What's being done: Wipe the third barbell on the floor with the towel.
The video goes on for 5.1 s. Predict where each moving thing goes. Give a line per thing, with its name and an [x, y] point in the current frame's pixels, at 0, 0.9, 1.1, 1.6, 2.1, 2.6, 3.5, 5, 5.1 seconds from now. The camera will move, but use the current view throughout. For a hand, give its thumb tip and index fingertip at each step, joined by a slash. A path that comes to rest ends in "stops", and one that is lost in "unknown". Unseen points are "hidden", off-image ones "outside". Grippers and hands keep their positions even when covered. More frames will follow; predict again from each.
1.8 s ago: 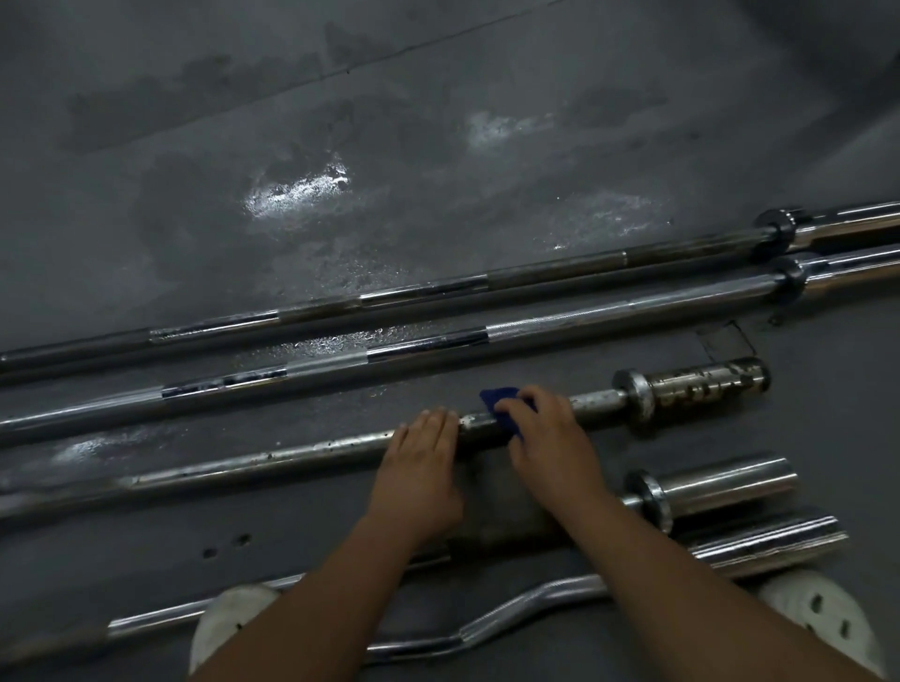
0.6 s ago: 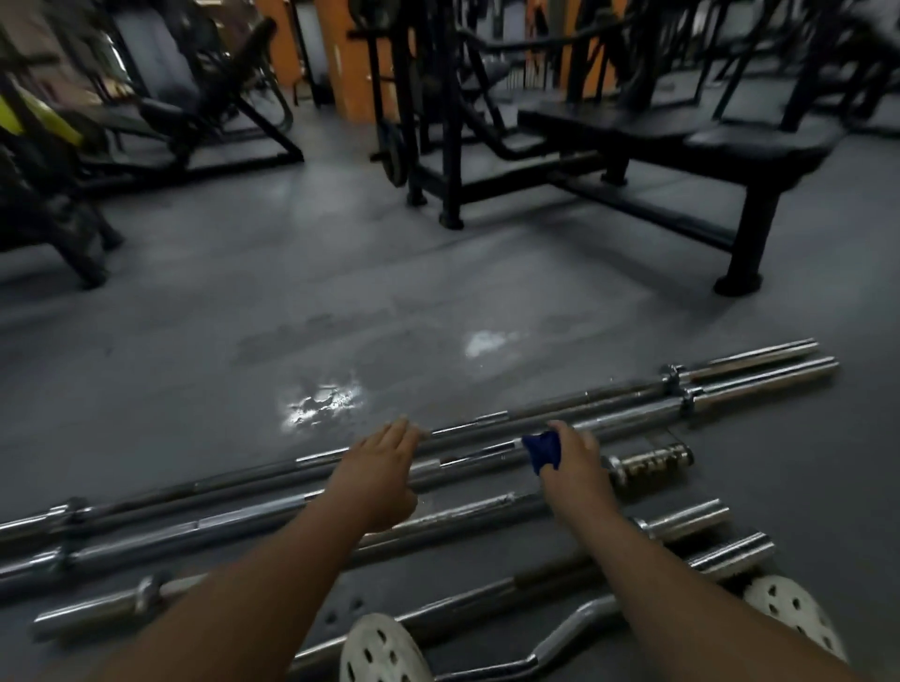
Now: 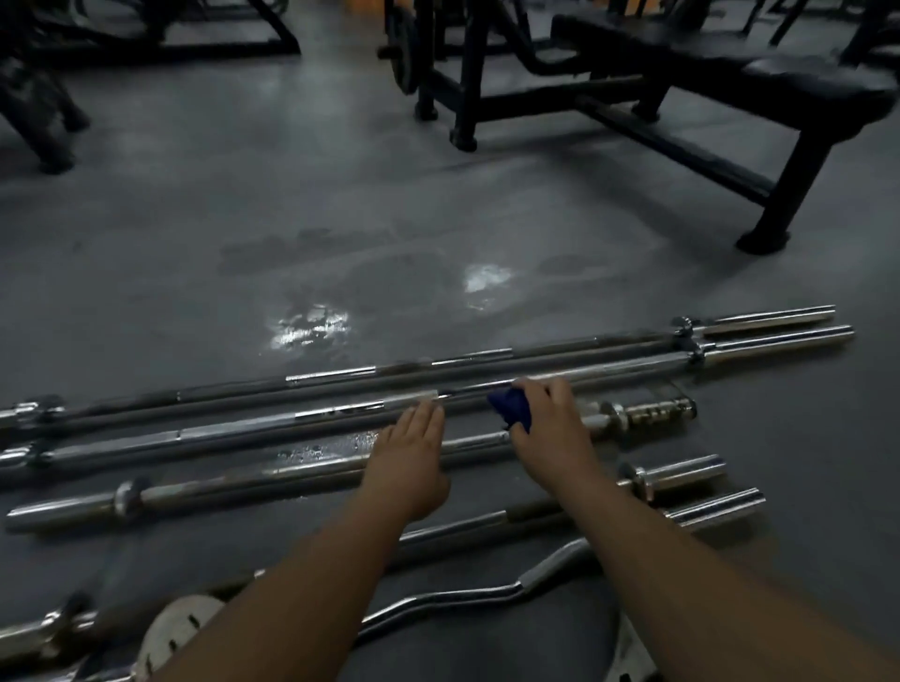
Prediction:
blue towel: [509, 406] [493, 432] [423, 448] [456, 427] [468, 420] [452, 449] [424, 462] [465, 443] [428, 461]
short straight steel barbell with worn sleeves: [377, 458] [381, 462] [387, 464] [389, 449] [393, 442] [396, 468] [395, 474] [394, 453] [397, 460]
left hand: [444, 469]/[438, 400] [410, 491]/[407, 440] [407, 495]/[403, 451] [409, 483]/[401, 428] [396, 469]/[397, 432] [402, 499]/[398, 451] [399, 496]/[391, 457] [372, 484]/[367, 445] [371, 488]/[371, 452]
right hand: [514, 424]/[516, 384] [493, 459]/[496, 435] [439, 476]/[425, 448] [464, 451]/[455, 423] [466, 445]/[467, 420] [452, 471]/[447, 443] [429, 485]/[420, 453] [458, 441]/[462, 440] [424, 451]/[435, 455]

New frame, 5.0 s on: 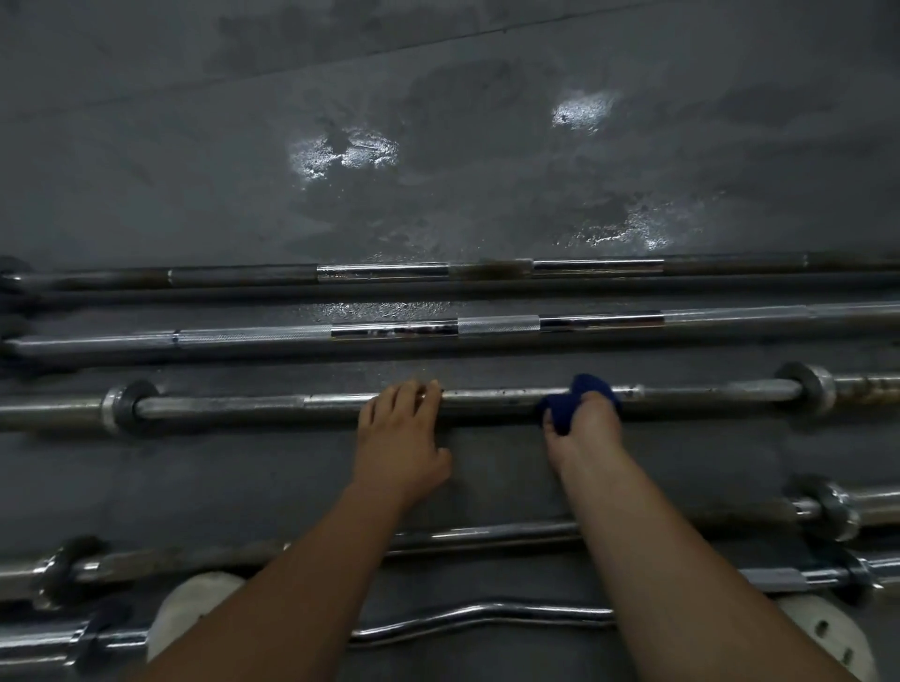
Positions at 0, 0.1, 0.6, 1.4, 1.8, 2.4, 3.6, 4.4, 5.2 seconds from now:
blue towel: [577, 401] [518, 418] [538, 408] [533, 406] [527, 436] [488, 416] [540, 419] [469, 453] [500, 439]
short straight steel barbell with worn sleeves: [471, 401] [475, 411] [474, 427] [473, 416] [471, 447] [471, 424] [470, 412] [469, 449] [466, 444]
left hand: [441, 452]/[434, 386] [440, 458]/[440, 397] [445, 473]/[438, 401] [440, 457]/[441, 409] [453, 495]/[438, 433] [472, 446]/[448, 401] [444, 463]/[440, 409] [446, 518]/[445, 434] [455, 509]/[441, 424]
right hand: [566, 396]/[571, 395] [515, 407]/[527, 407] [529, 438]/[539, 406] [526, 442]/[521, 399] [520, 472]/[506, 428] [499, 445]/[480, 404] [539, 419]/[533, 398] [480, 487]/[464, 434] [497, 491]/[486, 429]

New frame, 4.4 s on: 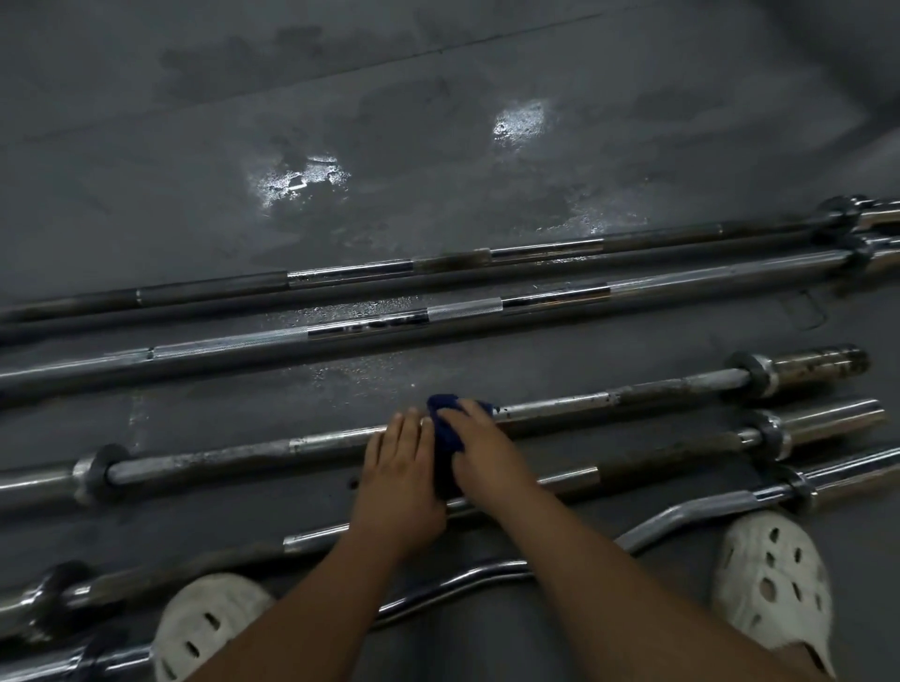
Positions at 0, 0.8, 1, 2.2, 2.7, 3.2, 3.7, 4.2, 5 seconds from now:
blue towel: [450, 427] [478, 410] [522, 396] [500, 402] [593, 364] [497, 390] [523, 371] [491, 362] [585, 388]
short straight steel barbell with worn sleeves: [450, 423] [447, 418] [452, 401] [461, 420] [464, 383] [453, 379] [458, 397] [451, 377] [455, 419]
left hand: [436, 489]/[426, 412] [443, 473]/[422, 403] [443, 436]/[421, 381] [466, 479]/[436, 419] [471, 423]/[438, 366] [459, 431]/[438, 374] [453, 464]/[437, 397] [455, 419]/[437, 355] [465, 434]/[455, 412]
right hand: [464, 457]/[444, 411] [480, 458]/[464, 404] [543, 423]/[530, 372] [496, 439]/[480, 396] [576, 389]/[600, 363] [510, 376]/[504, 368] [530, 404]/[518, 382] [498, 410]/[490, 362] [587, 427]/[589, 385]

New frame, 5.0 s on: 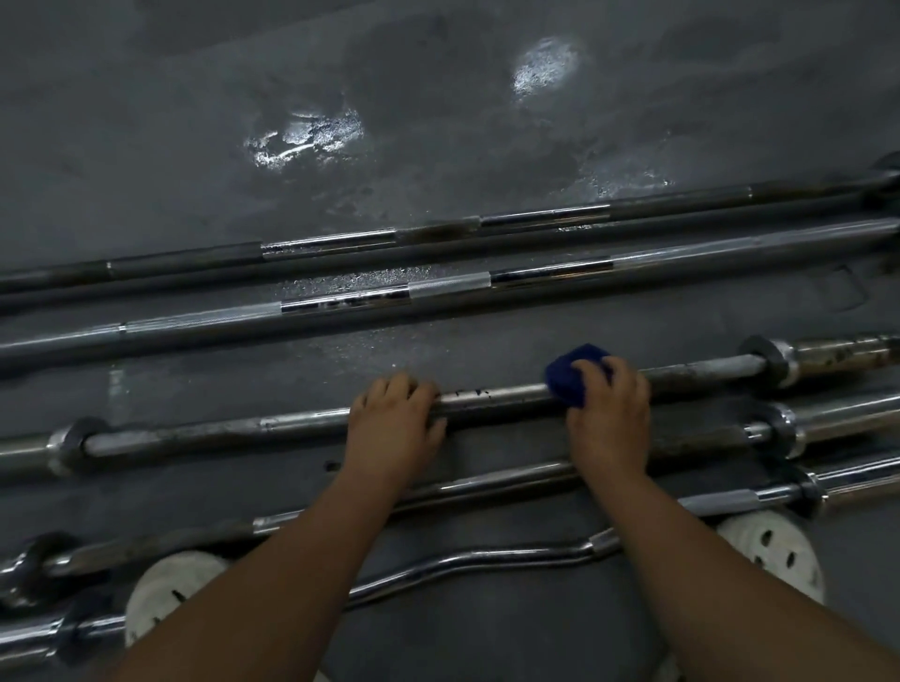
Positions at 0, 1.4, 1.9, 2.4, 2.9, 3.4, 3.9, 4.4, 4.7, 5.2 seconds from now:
blue towel: [577, 373] [571, 336] [498, 395] [582, 372] [520, 359] [553, 376] [549, 391] [556, 355] [445, 365] [463, 396]
short straight steel barbell with worn sleeves: [433, 404] [435, 364] [437, 391] [438, 385] [437, 386] [440, 408] [435, 420] [430, 367] [428, 361] [435, 373]
left hand: [442, 421]/[433, 396] [432, 390]/[425, 351] [416, 422]/[428, 379] [419, 429]/[422, 353] [426, 423]/[432, 359] [424, 460]/[432, 386] [448, 493]/[426, 425] [433, 422]/[407, 356] [419, 411]/[406, 349] [428, 426]/[414, 356]
right hand: [576, 415]/[581, 369] [535, 356]/[564, 336] [499, 392]/[496, 377] [582, 360]/[611, 359] [520, 408]/[523, 359] [554, 425]/[547, 379] [559, 436]/[556, 386] [573, 384]/[567, 338] [481, 386]/[462, 343] [478, 395]/[478, 381]

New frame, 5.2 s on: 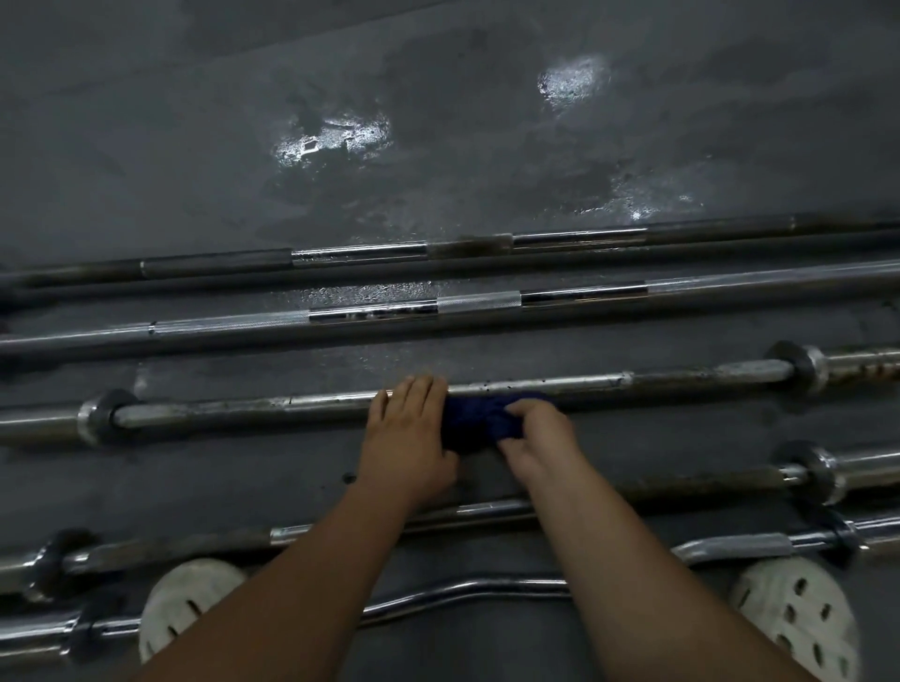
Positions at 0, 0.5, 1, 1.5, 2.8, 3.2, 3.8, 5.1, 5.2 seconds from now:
blue towel: [487, 418] [504, 419] [470, 475] outside [329, 387] [318, 372] [417, 428] [362, 404] [323, 405]
short straight steel barbell with worn sleeves: [460, 392] [453, 409] [420, 484] [420, 484] [442, 394] [442, 374] [452, 401] [440, 407] [442, 406]
left hand: [451, 447]/[439, 374] [440, 481]/[435, 394] [310, 546]/[289, 424] outside [250, 469]/[237, 384] [263, 436]/[249, 358] [249, 484]/[244, 411] [244, 453]/[262, 405] [243, 459]/[260, 407]
right hand: [502, 417]/[503, 403] [518, 426]/[514, 402] [490, 509]/[524, 419] outside [328, 427]/[326, 384] [319, 415]/[315, 376] [413, 437]/[433, 420] [339, 434]/[362, 398] [318, 443]/[328, 401]

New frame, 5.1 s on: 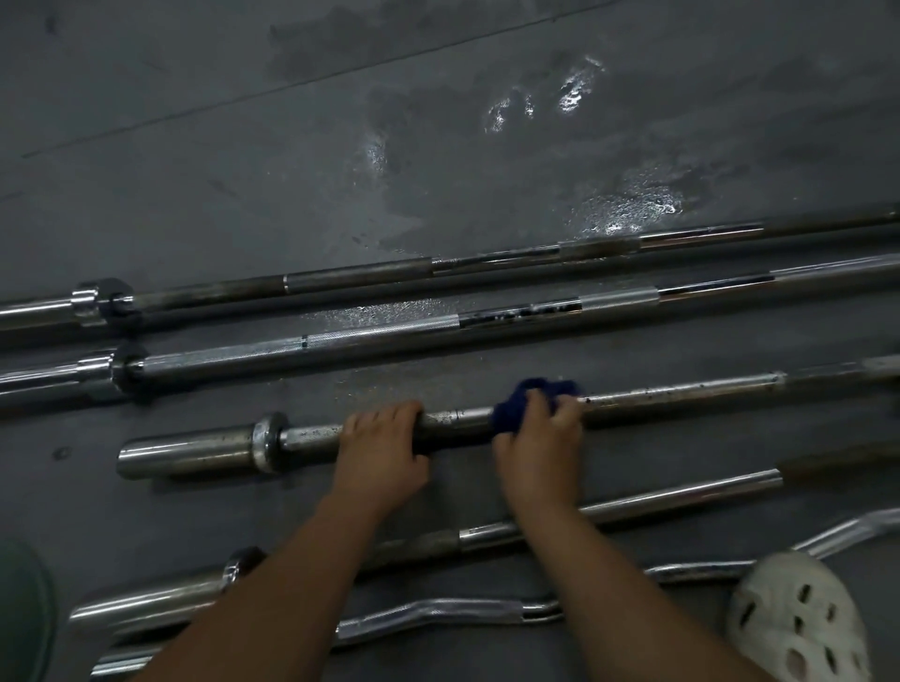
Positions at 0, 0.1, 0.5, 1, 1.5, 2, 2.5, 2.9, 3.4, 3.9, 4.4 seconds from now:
blue towel: [529, 404] [489, 407] [565, 385] [531, 367] [484, 421] [609, 425] [564, 396] [634, 373] [587, 411] [633, 418] [541, 412]
short straight steel barbell with worn sleeves: [603, 402] [606, 401] [607, 392] [597, 367] [610, 404] [619, 424] [611, 393] [604, 377] [617, 413] [623, 424] [611, 399]
left hand: [421, 459]/[421, 411] [418, 464]/[420, 413] [439, 487]/[420, 404] [435, 450]/[417, 373] [432, 466]/[430, 417] [438, 470]/[433, 433] [435, 447]/[430, 399] [432, 425]/[430, 392] [443, 454]/[444, 420] [439, 447]/[441, 422] [429, 408]/[419, 396]
right hand: [510, 434]/[527, 398] [490, 444]/[493, 403] [555, 418]/[566, 376] [537, 391]/[529, 354] [503, 446]/[483, 401] [641, 438]/[650, 408] [559, 407]/[560, 394] [638, 380]/[661, 379] [597, 430]/[603, 405] [661, 422]/[688, 396] [564, 427]/[559, 380]

